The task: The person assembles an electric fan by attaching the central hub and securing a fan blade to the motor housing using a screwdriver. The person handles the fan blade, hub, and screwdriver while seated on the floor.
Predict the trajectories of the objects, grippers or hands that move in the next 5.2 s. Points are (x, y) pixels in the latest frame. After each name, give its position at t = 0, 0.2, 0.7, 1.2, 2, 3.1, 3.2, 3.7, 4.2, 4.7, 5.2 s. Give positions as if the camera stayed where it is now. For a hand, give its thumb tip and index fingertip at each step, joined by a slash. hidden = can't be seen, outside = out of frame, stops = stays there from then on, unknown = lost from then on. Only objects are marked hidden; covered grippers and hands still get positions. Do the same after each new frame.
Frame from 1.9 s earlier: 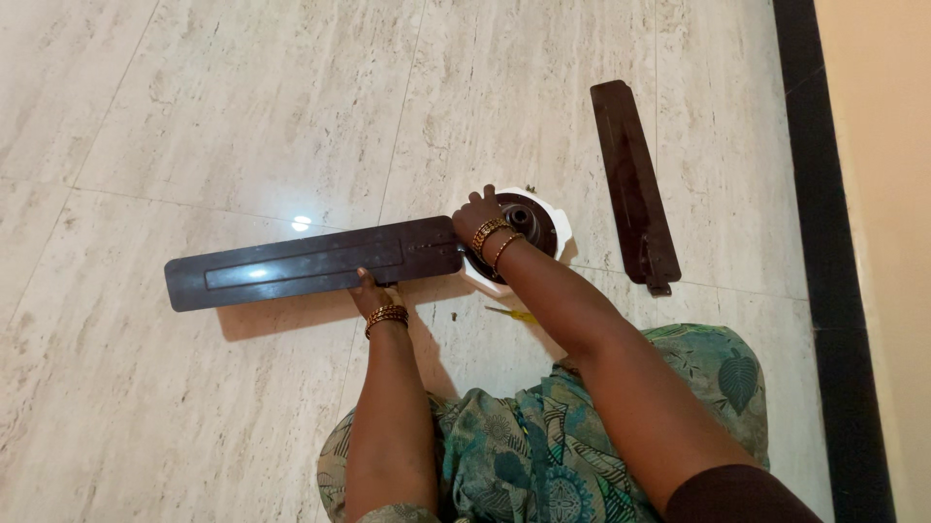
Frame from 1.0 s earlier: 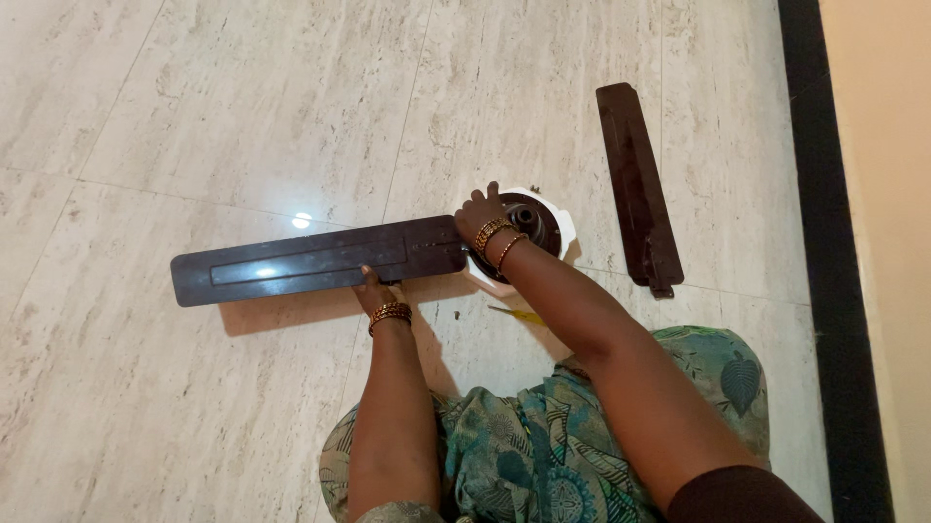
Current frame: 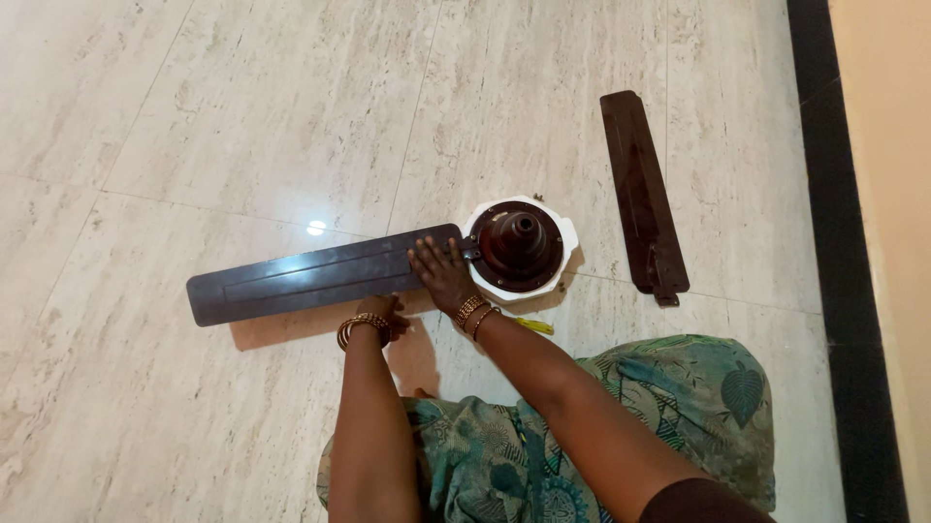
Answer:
dark brown fan blade: (327, 276) (335, 283) (328, 285) (330, 293) (335, 294) (339, 296) stops
yellow-handled screwdriver: (531, 325) (531, 325) (531, 325) (531, 325) (531, 325) (491, 228) (484, 227) (473, 232) stops
left hand: (395, 292)/(400, 304) (397, 289)/(386, 285) (415, 312)/(395, 236) (402, 303)/(401, 239) stops
right hand: (430, 276)/(412, 250) (428, 279)/(411, 254) (427, 281)/(412, 255) (431, 291)/(409, 265) (460, 336)/(447, 315) (509, 232)/(497, 219) (497, 230)/(486, 221) (479, 237)/(475, 230) (479, 237)/(476, 232) (474, 224)/(469, 215) (467, 219)/(471, 215)

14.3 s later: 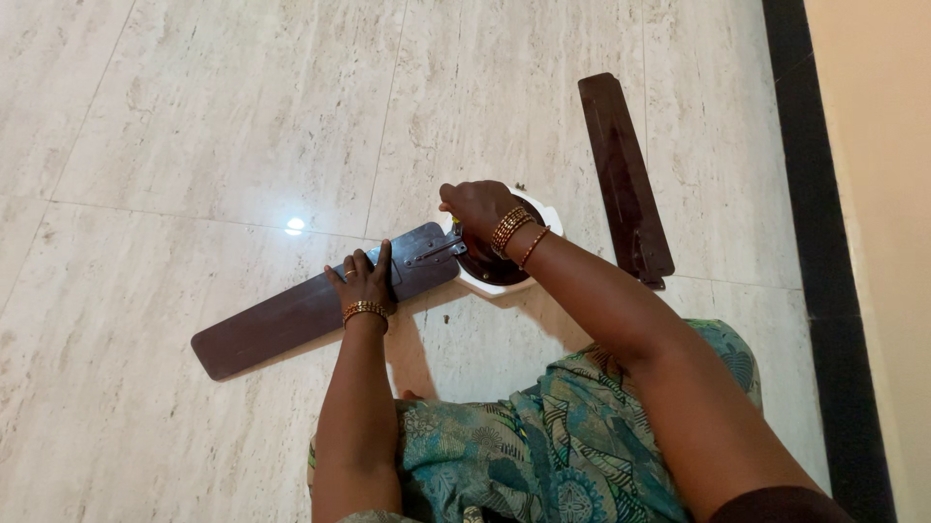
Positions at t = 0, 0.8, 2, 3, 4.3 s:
dark brown fan blade: (326, 301) (325, 302) (328, 298) (323, 285) (319, 273)
yellow-handled screwdriver: (455, 221) (455, 222) (474, 227) hidden hidden
small dark screw: (445, 318) (445, 318) (445, 318) hidden (472, 262)
left hand: (389, 301)/(384, 240) (389, 300)/(386, 239) (389, 299)/(385, 240) (385, 296)/(389, 243) (413, 272)/(437, 238)
right hand: (447, 209)/(455, 206) (453, 212)/(459, 208) (474, 197)/(476, 203) (447, 318)/(445, 313) (473, 266)/(474, 255)

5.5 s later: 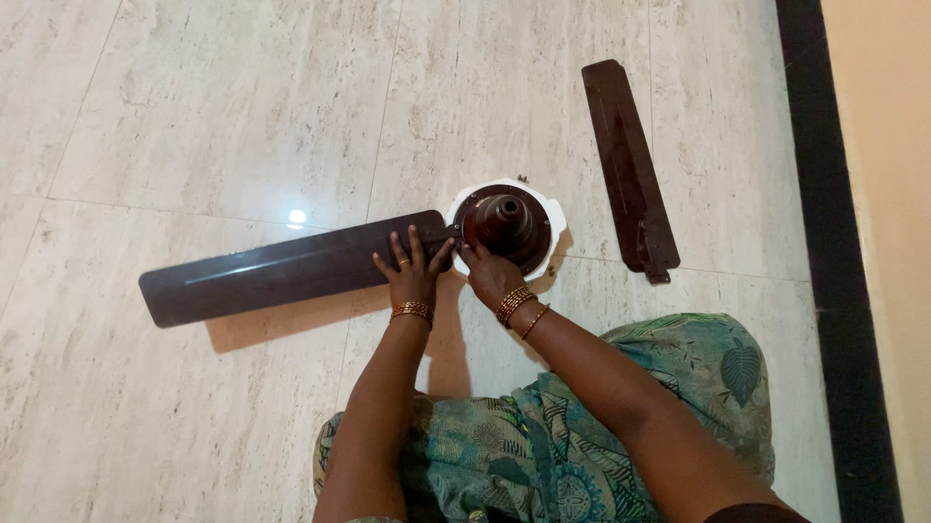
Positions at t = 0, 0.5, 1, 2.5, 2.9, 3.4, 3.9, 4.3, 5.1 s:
yellow-handled screwdriver: hidden hidden hidden hidden hidden (508, 310) (478, 229) (463, 226) (460, 226)
right hand: (477, 269)/(463, 247) (474, 268)/(463, 251) (455, 244)/(462, 243) (457, 240)/(462, 237) (455, 242)/(462, 236) (487, 297)/(487, 295) (485, 222)/(485, 210) (459, 223)/(462, 220) (449, 219)/(462, 217)

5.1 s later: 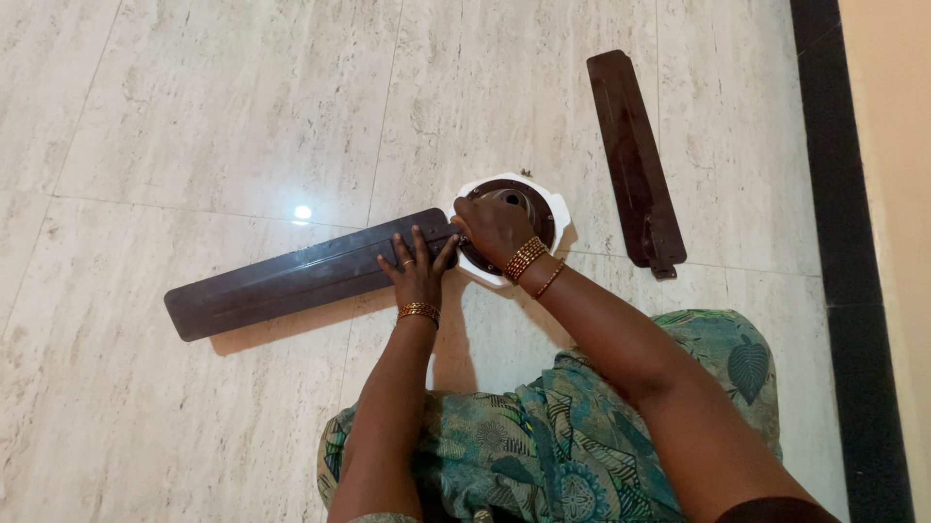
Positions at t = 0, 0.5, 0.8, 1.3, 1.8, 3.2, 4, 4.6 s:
right hand: (453, 218)/(467, 217) (462, 219)/(471, 220) (462, 218)/(468, 216) (461, 220)/(469, 221) (466, 222)/(465, 219) (460, 235)/(469, 228) (474, 231)/(469, 221) (467, 227)/(469, 225)

